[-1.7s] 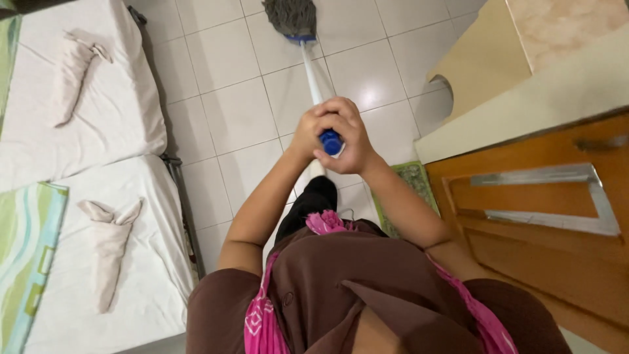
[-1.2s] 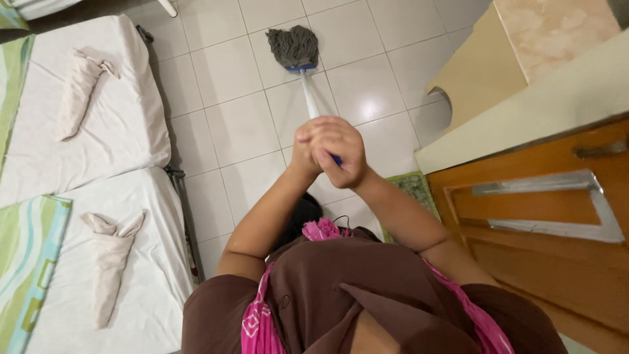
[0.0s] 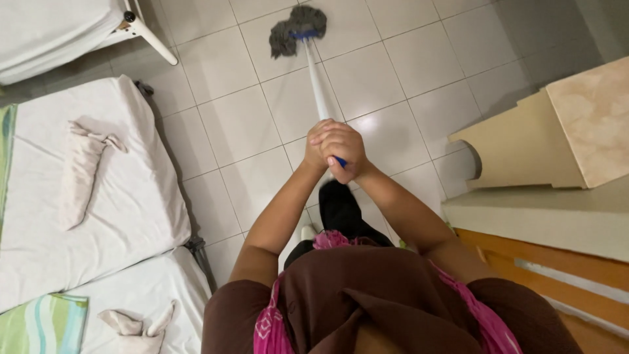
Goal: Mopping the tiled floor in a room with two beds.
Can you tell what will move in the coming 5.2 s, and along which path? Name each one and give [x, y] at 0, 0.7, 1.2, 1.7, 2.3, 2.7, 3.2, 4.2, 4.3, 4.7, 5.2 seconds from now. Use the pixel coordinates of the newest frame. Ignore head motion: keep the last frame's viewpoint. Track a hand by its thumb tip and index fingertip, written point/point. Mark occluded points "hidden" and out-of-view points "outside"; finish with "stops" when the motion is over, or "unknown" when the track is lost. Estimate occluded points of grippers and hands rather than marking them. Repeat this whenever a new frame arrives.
grey string mop with white and blue handle: [316, 79] outside outside outside outside outside outside [328, 56] [320, 69] [309, 76] outside
left hand: [340, 133]/[340, 132] [345, 14]/[340, 12] outside outside outside outside outside [340, 124]/[337, 117] [335, 135]/[333, 126] [335, 138]/[336, 130] [359, 22]/[353, 25]
right hand: [328, 156]/[330, 159] outside/[333, 4] outside outside outside outside outside [312, 123]/[316, 120] [305, 138]/[309, 135] [294, 153]/[301, 152] [324, 34]/[330, 32]

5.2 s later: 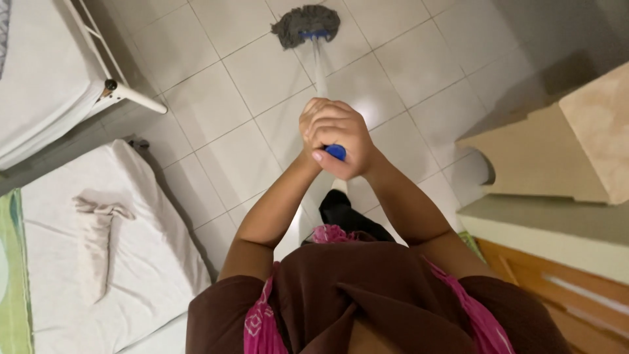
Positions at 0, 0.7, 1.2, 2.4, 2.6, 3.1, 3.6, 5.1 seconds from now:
grey string mop with white and blue handle: [320, 75] outside outside outside outside outside outside [305, 136]
left hand: [349, 114]/[344, 117] outside outside outside outside outside outside [331, 193]/[334, 184]
right hand: [316, 155]/[321, 150] outside outside outside outside outside outside [288, 214]/[293, 218]

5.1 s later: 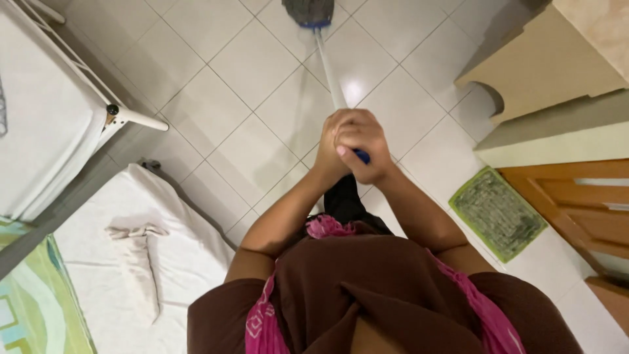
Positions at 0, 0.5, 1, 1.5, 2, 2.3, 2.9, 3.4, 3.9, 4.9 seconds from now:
grey string mop with white and blue handle: [329, 73] [318, 13] outside outside outside outside outside outside outside outside
left hand: [364, 131]/[364, 122] [348, 74]/[350, 75] outside outside outside outside outside outside outside [310, 53]/[311, 45]
right hand: [336, 148]/[341, 151] [320, 92]/[326, 92] outside outside outside outside outside outside outside [274, 57]/[274, 55]

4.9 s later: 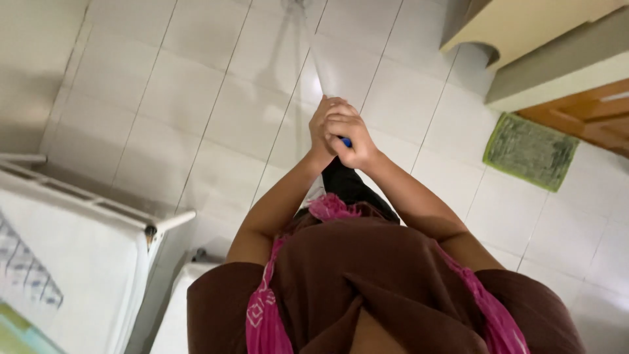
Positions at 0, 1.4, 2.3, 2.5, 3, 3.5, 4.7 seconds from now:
grey string mop with white and blue handle: [319, 67] outside outside outside outside outside outside
left hand: [354, 114]/[351, 106] [314, 20]/[313, 19] outside outside outside outside outside
right hand: [331, 139]/[330, 136] [285, 28]/[285, 25] outside outside outside outside [495, 16]/[497, 11]

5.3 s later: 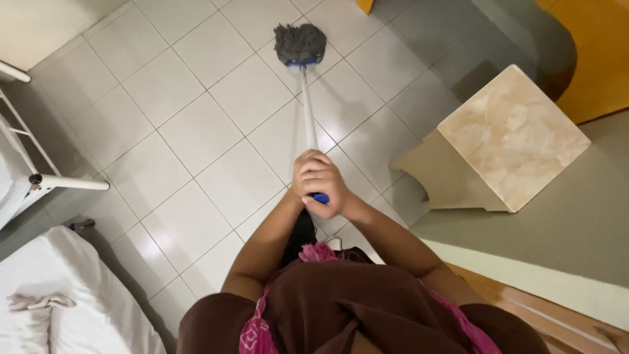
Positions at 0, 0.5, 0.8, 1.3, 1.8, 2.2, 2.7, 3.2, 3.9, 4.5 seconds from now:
grey string mop with white and blue handle: [308, 106] [293, 9] outside outside outside outside outside outside [261, 28] [202, 115]
left hand: [342, 143]/[345, 140] [314, 59]/[315, 57] [304, 11]/[304, 8] outside outside outside outside outside [291, 103]/[288, 96] [221, 194]/[219, 185]
right hand: [307, 199]/[310, 196] [295, 86]/[296, 84] [284, 16]/[284, 12] outside outside outside outside outside [248, 103]/[255, 100] [155, 187]/[168, 186]

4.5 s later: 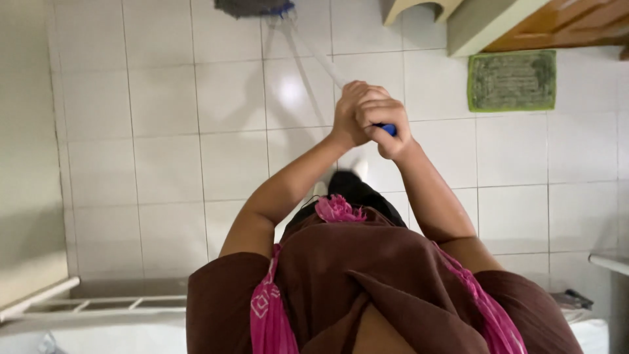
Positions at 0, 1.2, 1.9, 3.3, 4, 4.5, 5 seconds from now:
grey string mop with white and blue handle: [321, 61] [368, 241] [306, 134] outside outside outside outside
left hand: [388, 111]/[382, 104] [420, 267]/[411, 263] [358, 174]/[348, 170] outside outside outside outside
right hand: [368, 138]/[371, 130] [412, 329]/[413, 325] [333, 216]/[336, 213] outside outside outside outside

